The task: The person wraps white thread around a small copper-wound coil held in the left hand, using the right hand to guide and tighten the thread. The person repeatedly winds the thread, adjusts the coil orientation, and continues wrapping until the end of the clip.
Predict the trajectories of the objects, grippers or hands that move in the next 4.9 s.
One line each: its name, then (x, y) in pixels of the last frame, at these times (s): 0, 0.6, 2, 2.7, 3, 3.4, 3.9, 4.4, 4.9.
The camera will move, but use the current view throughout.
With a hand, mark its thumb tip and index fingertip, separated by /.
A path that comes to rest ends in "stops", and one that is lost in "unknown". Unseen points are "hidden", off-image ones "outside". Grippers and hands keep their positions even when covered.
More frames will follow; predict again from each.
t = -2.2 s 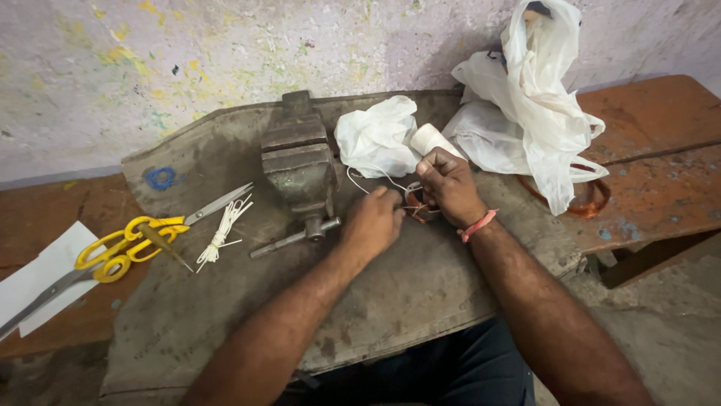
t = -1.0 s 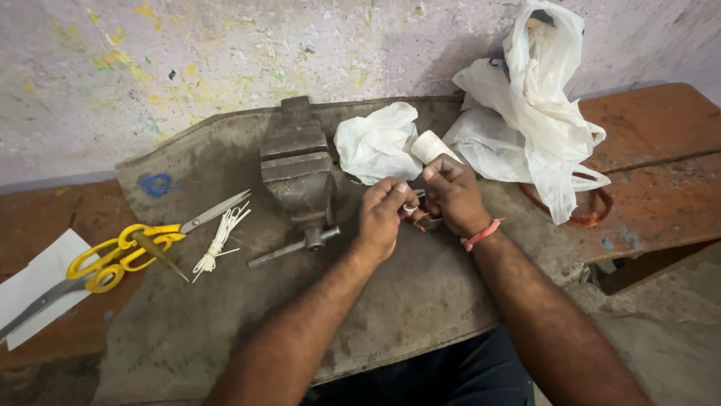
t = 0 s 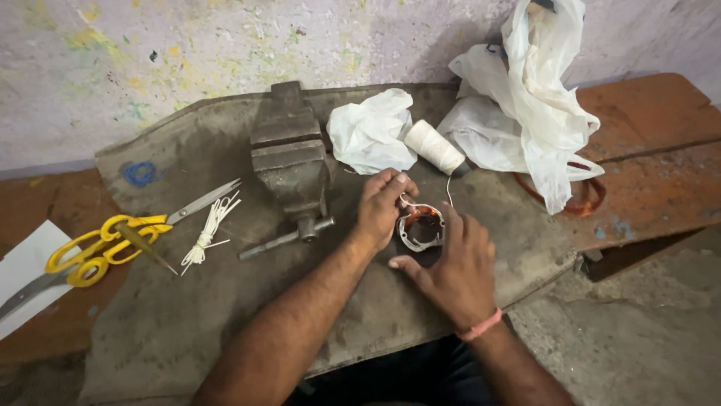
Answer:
small copper-wound coil: (421, 227) (418, 195) (412, 197) (410, 199) (411, 199) (421, 201) (414, 200) stops
white thread strand: (448, 192) (413, 211) (399, 195) (397, 198) (400, 200) (415, 188) (400, 196) stops
left hand: (401, 178)/(407, 189) (389, 175)/(396, 181) (379, 173)/(387, 178) (379, 173)/(385, 181) (389, 172)/(392, 185) (417, 196)/(406, 198) (409, 212)/(395, 215) (407, 205)/(388, 219) (408, 204)/(388, 216)
right hand: (392, 265)/(444, 209) (436, 213)/(411, 175) (431, 162)/(426, 166) (418, 164)/(420, 172) (414, 169)/(418, 175) stops

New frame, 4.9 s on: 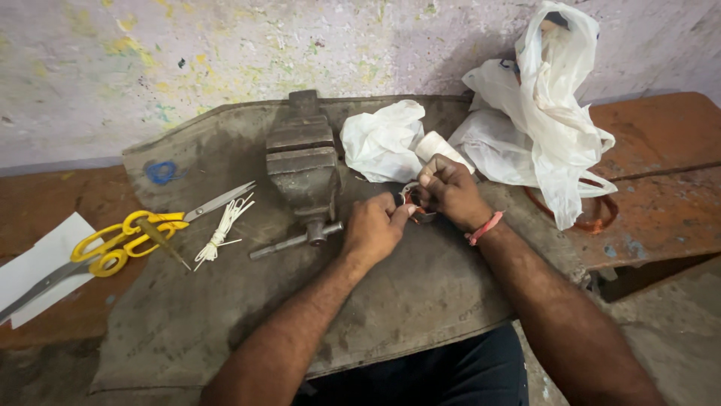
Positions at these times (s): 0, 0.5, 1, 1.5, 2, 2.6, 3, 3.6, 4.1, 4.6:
white thread strand: (406, 197) (401, 198) (400, 200) (412, 207) (403, 218) (409, 190) (415, 191) (415, 199) (407, 194) (414, 202)
left hand: (411, 206)/(391, 217) (409, 206)/(394, 217) (407, 207)/(392, 218) (407, 208)/(388, 218) (403, 198)/(410, 202) (415, 212)/(423, 199) (416, 207)/(419, 210) (412, 204)/(409, 209) (405, 206)/(402, 208) (411, 205)/(414, 211)
right hand: (420, 175)/(423, 181) (419, 176)/(422, 182) (418, 178)/(421, 183) (423, 175)/(426, 181) (432, 187)/(433, 192) (420, 210)/(423, 208) (418, 192)/(414, 186) (417, 212)/(420, 199) (417, 219)/(407, 201) (432, 208)/(432, 193)

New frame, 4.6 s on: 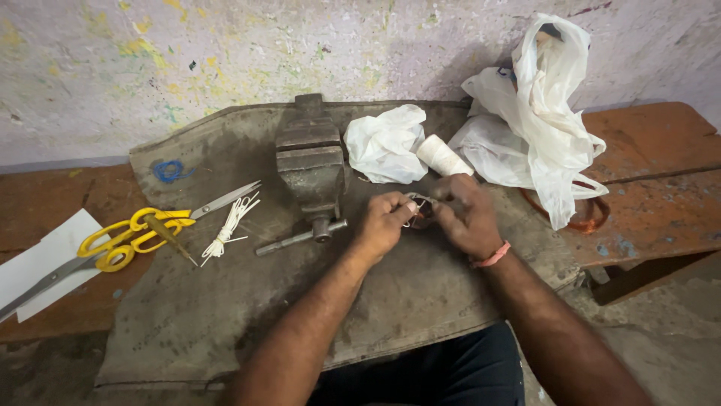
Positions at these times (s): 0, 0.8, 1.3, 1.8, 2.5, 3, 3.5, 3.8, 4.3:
white thread strand: (419, 202) (421, 198) (420, 198) (427, 198) (426, 198) (422, 215) (423, 198) (420, 203) (403, 227)
left hand: (416, 205)/(418, 211) (419, 205)/(415, 210) (418, 204)/(417, 213) (418, 205)/(415, 212) (419, 206)/(417, 214) (420, 204)/(417, 214) (418, 209)/(410, 216) (413, 210)/(409, 214) (403, 230)/(395, 216)
right hand: (437, 208)/(437, 193) (435, 206)/(437, 203) (432, 208)/(431, 204) (424, 221)/(423, 210) (423, 220)/(425, 211) (432, 220)/(436, 208) (439, 207)/(446, 206) (439, 222)/(440, 218) (417, 237)/(433, 184)

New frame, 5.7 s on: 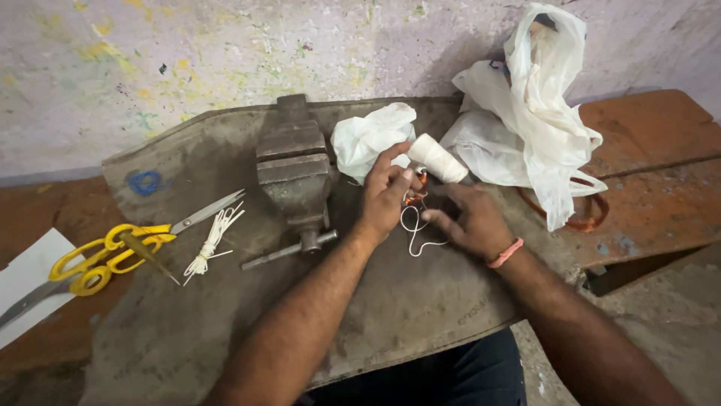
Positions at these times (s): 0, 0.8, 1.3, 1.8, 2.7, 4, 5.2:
small copper-wound coil: (413, 187) (410, 173) (413, 188) (415, 181) (430, 185) (430, 199) (417, 202)
white thread strand: (415, 235) (465, 187) (512, 205) (446, 217) (523, 209) stops
left hand: (410, 174)/(408, 147) (398, 164)/(395, 135) (409, 169)/(410, 152) (401, 164)/(402, 146) (433, 189)/(431, 154) (441, 190)/(428, 192) (418, 175)/(415, 191)
right hand: (427, 214)/(432, 195) (500, 190)/(497, 190) (427, 210)/(428, 184) (450, 197)/(454, 193) (437, 195)/(444, 160) (435, 201)/(436, 179) (431, 214)/(430, 190)

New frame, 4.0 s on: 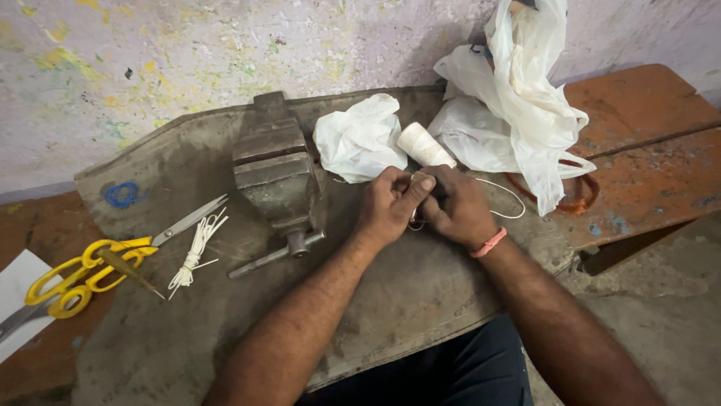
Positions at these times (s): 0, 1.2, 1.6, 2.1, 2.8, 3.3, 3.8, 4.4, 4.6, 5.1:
small copper-wound coil: (418, 194) (405, 198) (405, 202) (403, 200) (402, 199) (401, 197) (406, 189) stops
left hand: (428, 184)/(416, 187) (404, 170)/(402, 186) (407, 173)/(401, 187) (400, 169)/(396, 190) (397, 169)/(396, 188) (397, 170)/(396, 188) (395, 174)/(406, 175) (402, 175)/(409, 183) (397, 173)/(405, 183) (397, 170)/(408, 179)
right hand: (422, 196)/(422, 173) (419, 210)/(417, 184) (422, 217)/(412, 187) (418, 222)/(411, 185) (419, 214)/(410, 182) (423, 216)/(411, 186) (402, 229)/(407, 197) (414, 222)/(400, 208) (418, 226)/(402, 205) (418, 230)/(407, 214)

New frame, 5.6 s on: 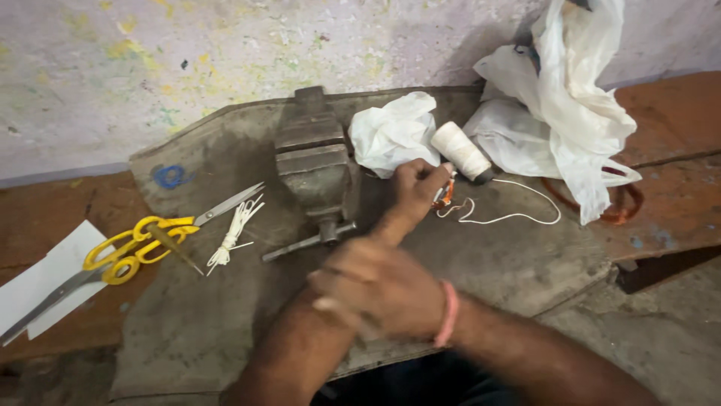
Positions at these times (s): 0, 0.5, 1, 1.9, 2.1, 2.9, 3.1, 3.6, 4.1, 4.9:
slim pointed metal tool: (173, 248) (173, 248) (269, 232) (470, 199) (468, 195) (455, 192) (454, 189) (453, 189) (462, 190) (458, 195)
left hand: (448, 168)/(442, 180) (455, 173)/(446, 182) (459, 174)/(449, 181) (455, 159)/(443, 166) (451, 157)/(446, 167) (445, 153)/(447, 164) (442, 153)/(446, 164) (445, 156)/(444, 164) (445, 155)/(436, 171) (441, 159)/(436, 168)
right hand: (329, 305)/(323, 276) (176, 225)/(174, 221) (172, 263)/(164, 254) (479, 219)/(472, 197) (474, 211)/(468, 192) (469, 213)/(457, 192) (473, 215)/(455, 192) (469, 210)/(458, 191) (476, 200)/(481, 197) (470, 201)/(479, 205)

